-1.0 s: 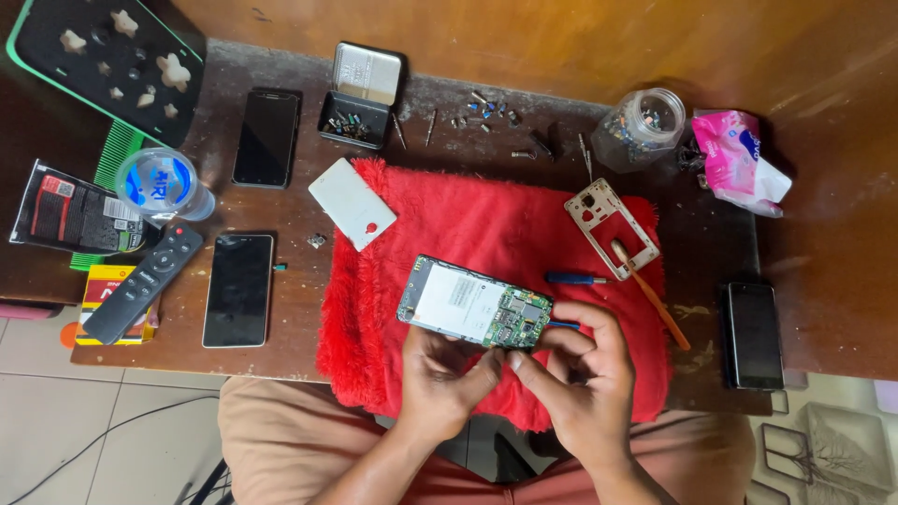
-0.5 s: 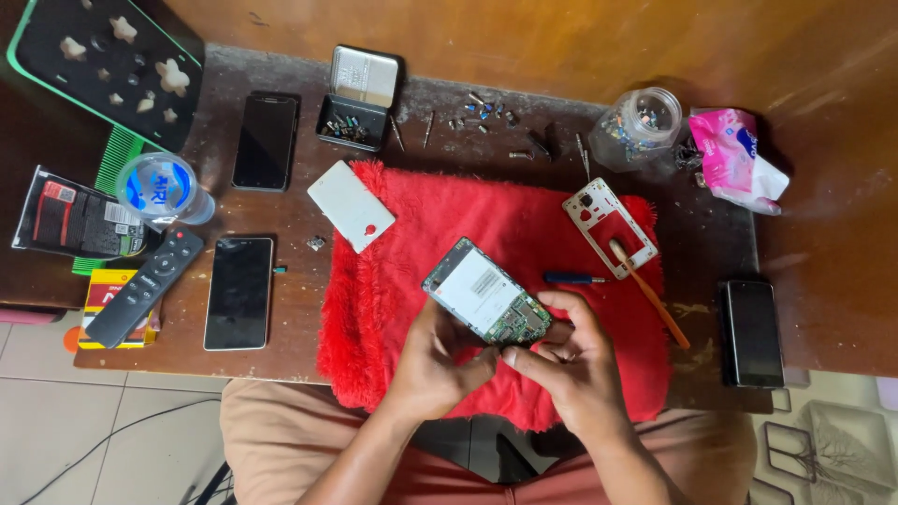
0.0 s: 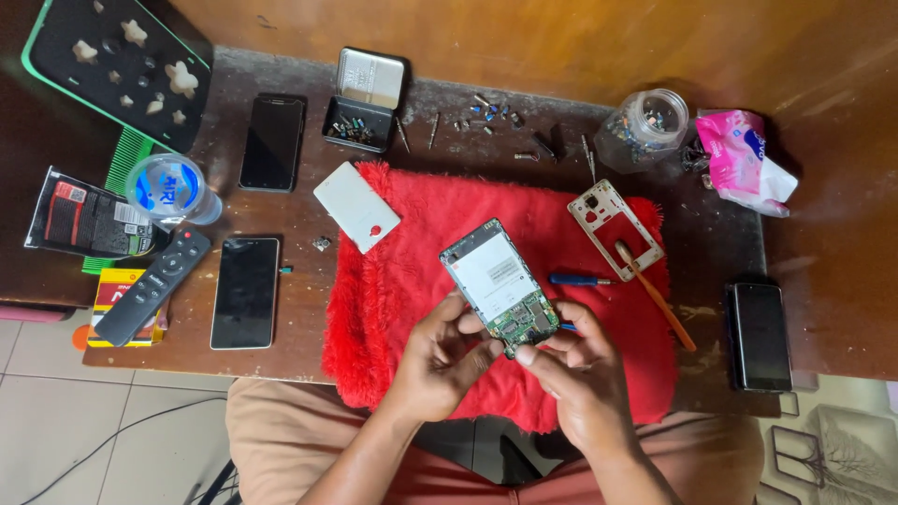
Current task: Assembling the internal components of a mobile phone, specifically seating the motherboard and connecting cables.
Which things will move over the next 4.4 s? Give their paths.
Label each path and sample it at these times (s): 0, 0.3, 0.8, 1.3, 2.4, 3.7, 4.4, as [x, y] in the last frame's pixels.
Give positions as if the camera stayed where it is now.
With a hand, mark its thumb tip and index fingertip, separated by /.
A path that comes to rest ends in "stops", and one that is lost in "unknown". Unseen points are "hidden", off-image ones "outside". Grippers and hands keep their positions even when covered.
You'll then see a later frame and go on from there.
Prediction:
opened phone with exposed green motherboard: [500, 286] [503, 290] [529, 288] [534, 293] [539, 298] [545, 302] [536, 304]
left hand: [503, 347]/[502, 292] [504, 349]/[510, 301] [501, 344]/[499, 281] [504, 349]/[506, 287] [507, 350]/[510, 291] [517, 361]/[519, 305] [510, 362]/[511, 315]

